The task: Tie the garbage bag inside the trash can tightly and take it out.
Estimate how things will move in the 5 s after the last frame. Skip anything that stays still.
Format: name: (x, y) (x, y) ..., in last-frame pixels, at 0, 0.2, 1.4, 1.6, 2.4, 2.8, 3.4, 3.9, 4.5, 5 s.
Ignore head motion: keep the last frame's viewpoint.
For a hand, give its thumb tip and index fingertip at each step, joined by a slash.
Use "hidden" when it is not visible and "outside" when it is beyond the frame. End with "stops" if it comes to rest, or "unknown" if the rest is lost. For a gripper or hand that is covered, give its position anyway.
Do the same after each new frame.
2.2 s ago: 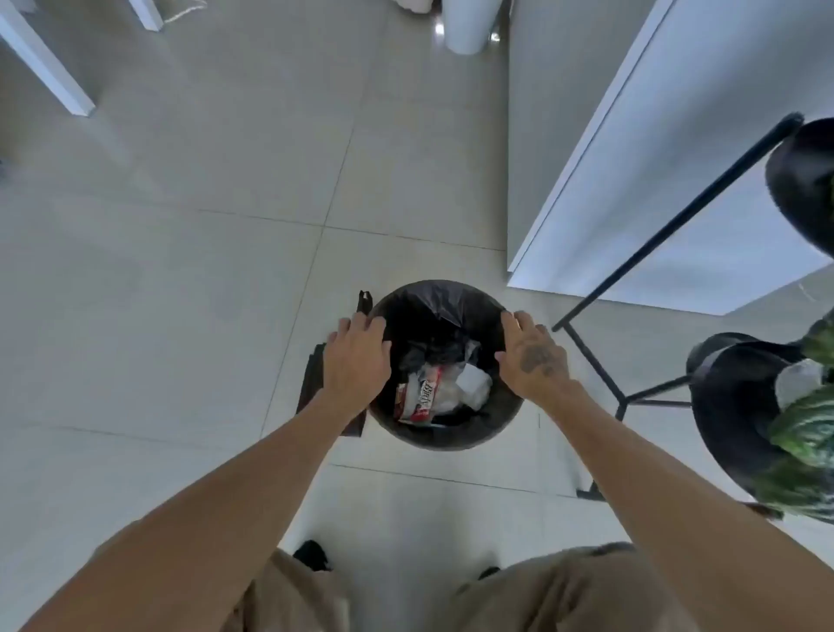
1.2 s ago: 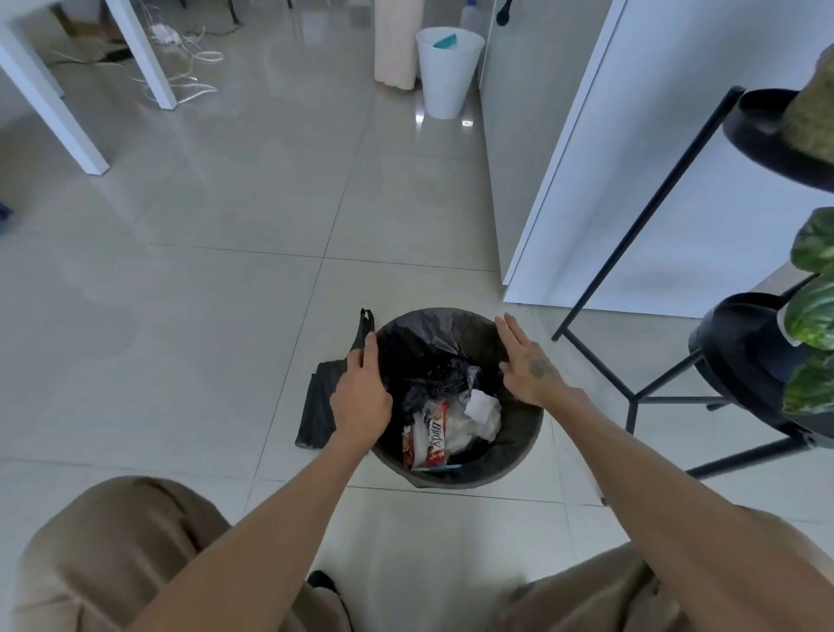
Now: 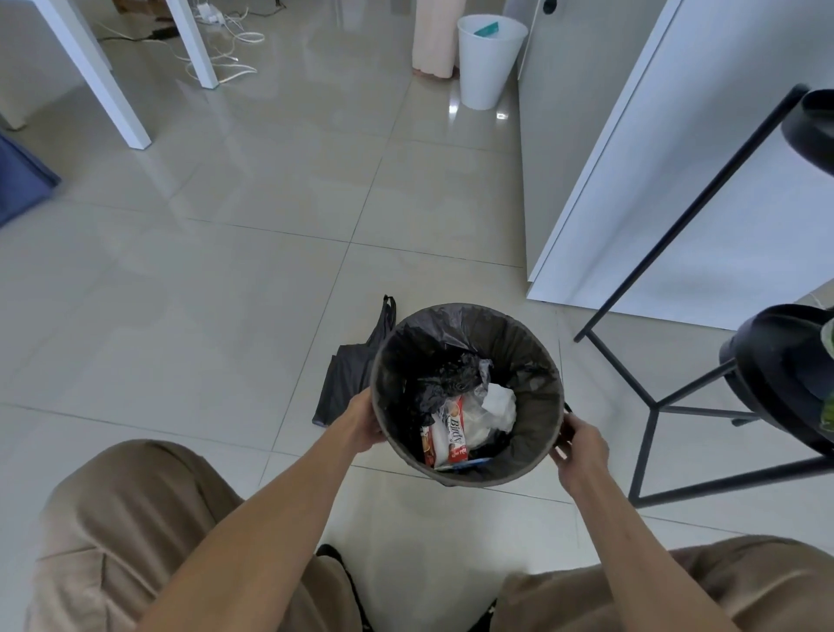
black garbage bag filled with trash: (467, 395) (465, 394) (465, 403) (462, 406) (453, 403) (459, 403) (463, 409) (450, 414) (467, 414) (461, 424)
left hand: (389, 388)/(397, 398) (390, 391)/(396, 402) (383, 359)/(383, 374) (380, 346)/(384, 355) (365, 351)/(362, 354) (377, 299)/(391, 296) (393, 299)/(393, 315) (431, 277)/(449, 262) (461, 289)/(492, 215) (452, 298)/(479, 264)
right hand: (559, 423)/(555, 421) (579, 404)/(573, 404) (552, 376)/(548, 387) (553, 381)/(545, 387) (567, 333)/(555, 355) (562, 318)/(552, 309) (592, 314)/(579, 338) (567, 313)/(558, 300) (528, 302)/(546, 228) (518, 299)/(553, 239)

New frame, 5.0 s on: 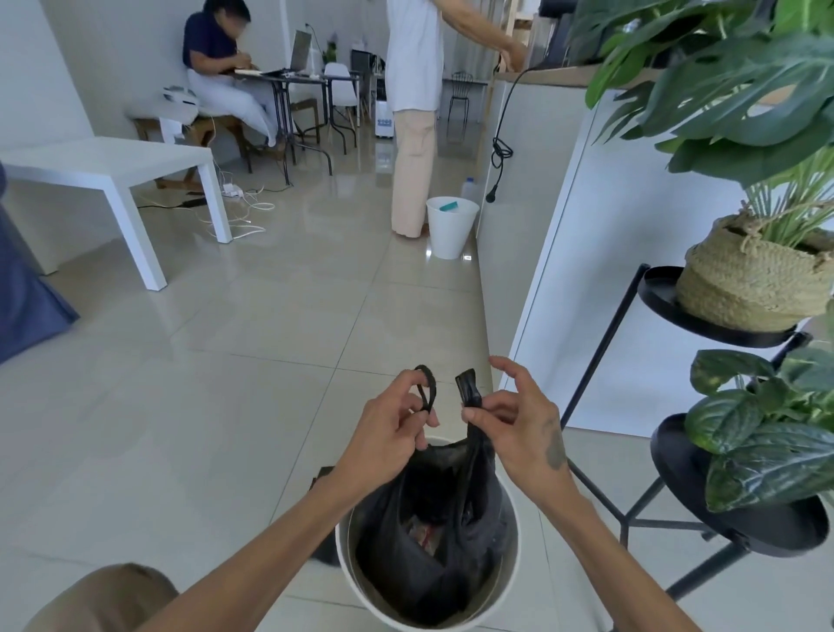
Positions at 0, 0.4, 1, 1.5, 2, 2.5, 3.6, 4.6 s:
black garbage bag filled with trash: (433, 530) (428, 522) (429, 534) (441, 536) (439, 547) (431, 531) (431, 513) (537, 516)
left hand: (417, 410)/(435, 384) (424, 406)/(428, 387) (433, 419)/(439, 413) (429, 460)/(439, 419) (450, 501)/(434, 487) (401, 454)/(395, 474) (322, 413)/(305, 428) (527, 513)/(521, 475)
right hand: (464, 409)/(482, 366) (473, 414)/(473, 416) (474, 404)/(485, 409) (463, 425)/(466, 441) (443, 470)/(446, 495) (483, 456)/(484, 466) (546, 422)/(556, 443) (577, 504)/(589, 475)

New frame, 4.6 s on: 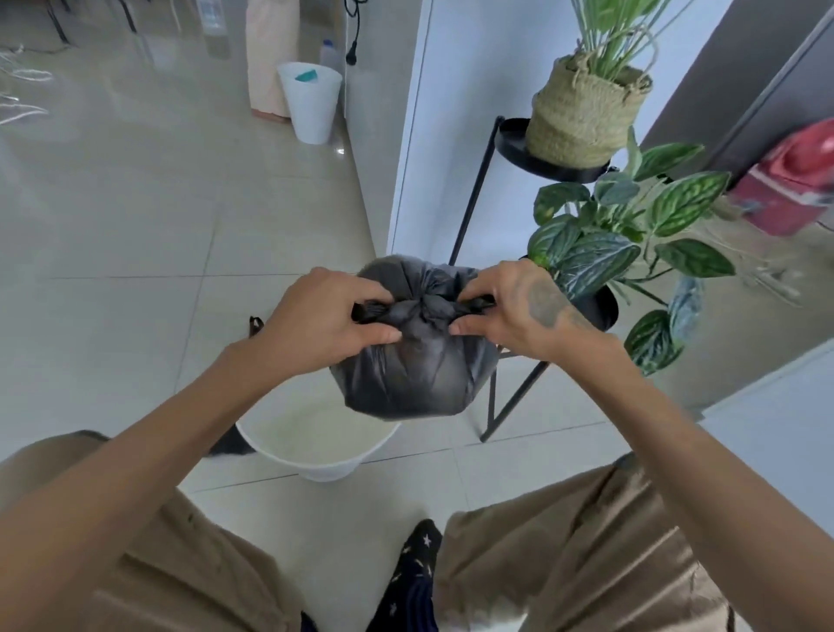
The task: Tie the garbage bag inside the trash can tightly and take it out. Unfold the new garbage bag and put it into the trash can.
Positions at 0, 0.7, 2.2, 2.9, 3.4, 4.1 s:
black garbage bag filled with trash: (417, 345) (463, 463) (433, 454) stops
new empty black garbage bag: (232, 442) (232, 442) (232, 442) (236, 395) (232, 403) (168, 340)
left hand: (404, 336)/(398, 310) (442, 434)/(438, 438) (262, 355)/(272, 361) (225, 422)/(223, 415) (228, 441)/(225, 433) (141, 375)/(149, 339)
right hand: (446, 323)/(456, 301) (487, 438)/(490, 432) (388, 352)/(387, 339) (381, 342)/(370, 334) (375, 344)/(366, 333) (388, 384)/(373, 355)

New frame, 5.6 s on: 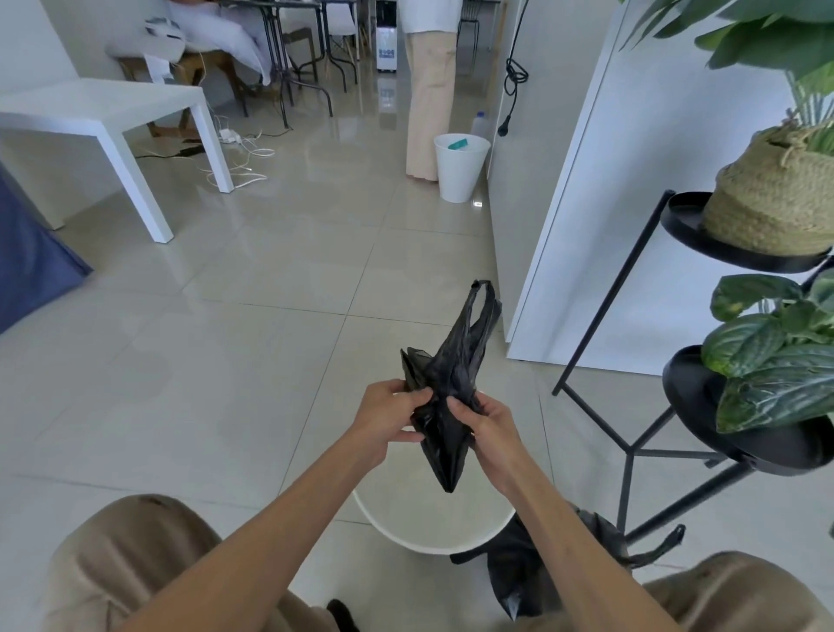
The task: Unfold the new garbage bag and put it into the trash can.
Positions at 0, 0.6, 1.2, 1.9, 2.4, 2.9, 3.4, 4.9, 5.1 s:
new empty black garbage bag: (448, 395) (488, 413) (453, 406) (440, 425) (440, 435) (438, 441) (440, 464) (452, 439) (458, 441)
left hand: (431, 391)/(427, 395) (413, 478)/(402, 474) (447, 434)/(454, 396) (357, 400)/(381, 391) (393, 355)/(388, 331) (397, 403)/(402, 385) (438, 439)/(427, 390) (438, 420)/(402, 432) (396, 436)/(395, 425)
right hand: (448, 403)/(441, 389) (500, 380)/(495, 369) (452, 425)/(446, 404) (516, 396)/(504, 370) (508, 394)/(488, 374) (483, 389)/(469, 369) (469, 406)/(466, 403) (471, 453)/(486, 406) (489, 457)/(509, 410)

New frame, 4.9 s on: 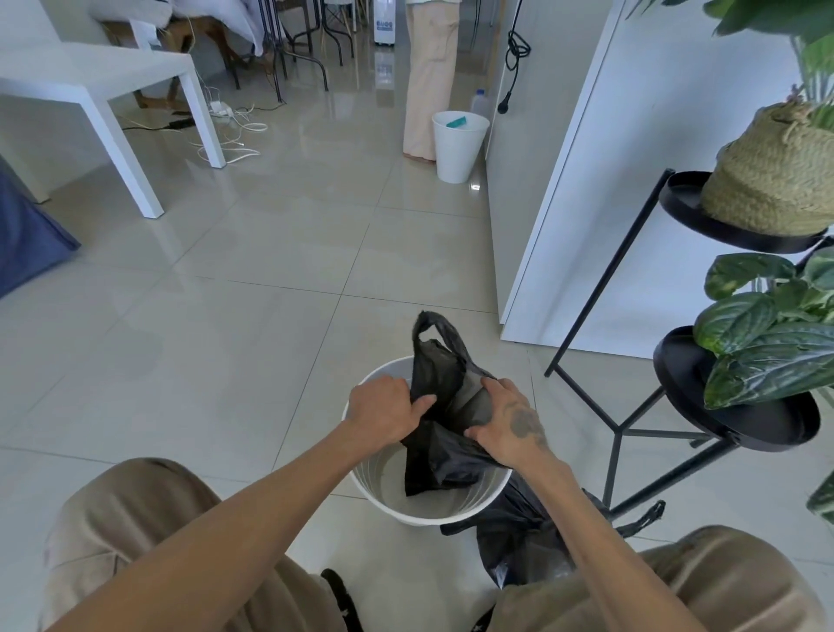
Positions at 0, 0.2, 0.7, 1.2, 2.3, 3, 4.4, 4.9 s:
new empty black garbage bag: (444, 414) (450, 416) (459, 416) (455, 426) (429, 418) (437, 430) (441, 422) (448, 417)
left hand: (431, 396)/(394, 407) (389, 411)/(388, 401) (424, 392)/(435, 349) (410, 385)/(416, 325) (340, 389)/(334, 356) (419, 386)/(410, 375) (390, 384)/(396, 358) (422, 380)/(414, 351)
right hand: (463, 427)/(479, 383) (481, 432)/(501, 387) (501, 427)/(510, 387) (493, 447)/(503, 394) (471, 446)/(513, 470) (501, 382)/(502, 373) (505, 401)/(496, 365) (503, 399)/(496, 362)

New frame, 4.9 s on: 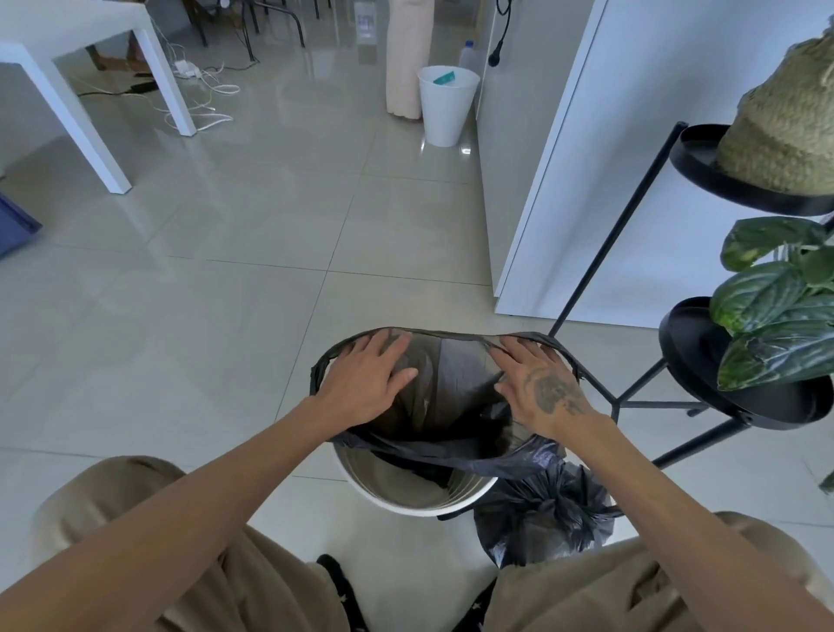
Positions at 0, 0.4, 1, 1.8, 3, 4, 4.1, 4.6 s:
new empty black garbage bag: (440, 404) (427, 397) (421, 397) (416, 407) stops
left hand: (411, 367)/(403, 334) (402, 342)/(395, 315) (390, 319)/(378, 300) (362, 355)/(359, 353) (373, 455)/(362, 436) (376, 479)/(373, 467) (361, 457)/(366, 479) (336, 432)/(357, 451)
right hand: (499, 383)/(491, 343) (473, 366)/(479, 343) (474, 354)/(468, 355) (488, 417)/(483, 400) (474, 478)/(494, 469) (475, 503)/(458, 469) (491, 490)/(473, 467) (478, 431)/(499, 427)

